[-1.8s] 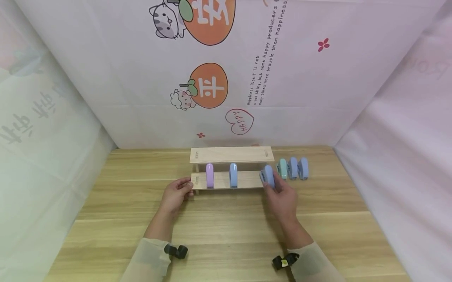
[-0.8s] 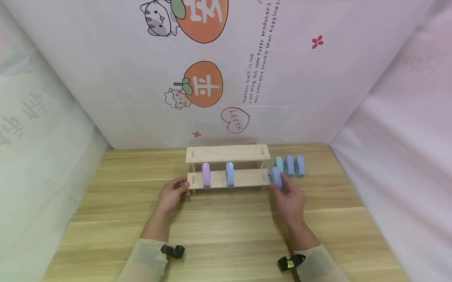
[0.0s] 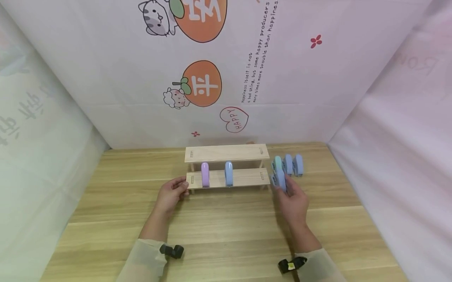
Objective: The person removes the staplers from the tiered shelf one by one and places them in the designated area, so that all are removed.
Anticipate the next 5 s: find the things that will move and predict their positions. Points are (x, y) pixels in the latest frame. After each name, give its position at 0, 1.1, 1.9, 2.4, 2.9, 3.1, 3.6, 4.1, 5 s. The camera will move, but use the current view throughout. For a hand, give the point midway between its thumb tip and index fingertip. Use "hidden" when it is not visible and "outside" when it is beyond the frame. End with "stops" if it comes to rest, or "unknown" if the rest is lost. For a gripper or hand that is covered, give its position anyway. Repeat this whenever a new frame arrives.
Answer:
right hand: (285, 181) (288, 185) (286, 185) (287, 185) (290, 181) (289, 180) (284, 180) (276, 178) (257, 176)

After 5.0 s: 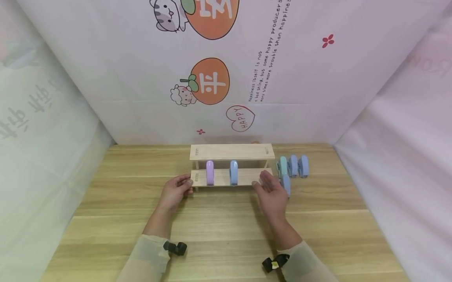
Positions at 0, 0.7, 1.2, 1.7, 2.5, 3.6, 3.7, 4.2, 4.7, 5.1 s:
blue stapler: (234, 172) (234, 172) (234, 172) (234, 172) (233, 172) (237, 173) (238, 173) (243, 172) (248, 173) (253, 173)
right hand: (263, 177) (254, 176) (248, 176) (242, 174) (238, 173) (243, 174) (245, 173) (249, 173) (254, 174) (259, 175)

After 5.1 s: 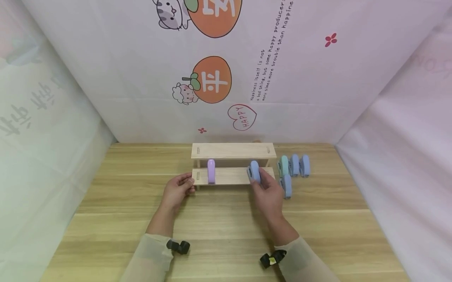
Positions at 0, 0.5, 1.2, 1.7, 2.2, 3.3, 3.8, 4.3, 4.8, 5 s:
blue stapler: (254, 172) (260, 173) (272, 173) (280, 171) (285, 171) (299, 174) (302, 176) (301, 178) (300, 181) (299, 183)
right hand: (260, 174) (266, 175) (277, 175) (285, 174) (290, 175) (304, 177) (307, 179) (306, 181) (305, 184) (304, 185)

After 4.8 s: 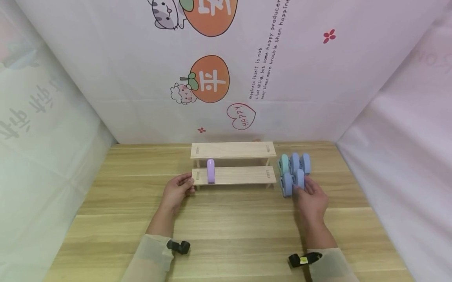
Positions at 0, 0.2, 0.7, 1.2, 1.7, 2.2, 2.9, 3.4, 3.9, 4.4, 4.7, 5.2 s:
right hand: (305, 183) (305, 183) (304, 185) (304, 184) (307, 182) (307, 179) (295, 175) (285, 175) (274, 174) (263, 174) (256, 173) (251, 173)

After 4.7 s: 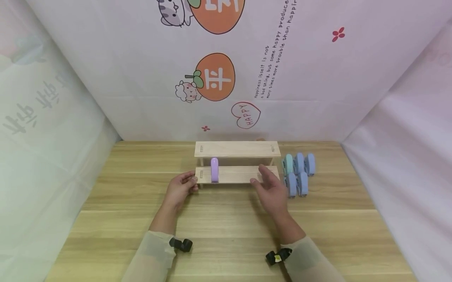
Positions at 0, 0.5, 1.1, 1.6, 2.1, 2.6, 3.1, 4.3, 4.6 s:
right hand: (260, 173) (255, 172) (248, 172) (242, 172) (235, 173) (229, 172) (224, 171) (218, 167) (218, 167)

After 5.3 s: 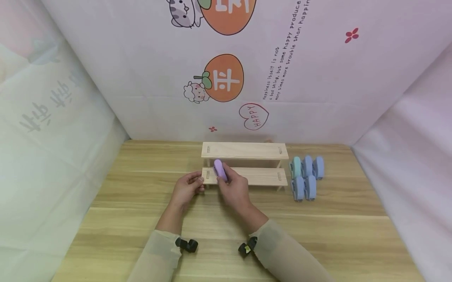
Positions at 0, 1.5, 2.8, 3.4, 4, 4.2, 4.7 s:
purple stapler: (220, 171) (235, 170) (250, 170) (256, 172) (261, 173) (262, 173) (267, 174)
right hand: (225, 170) (241, 170) (256, 170) (261, 172) (267, 172) (269, 173) (273, 173)

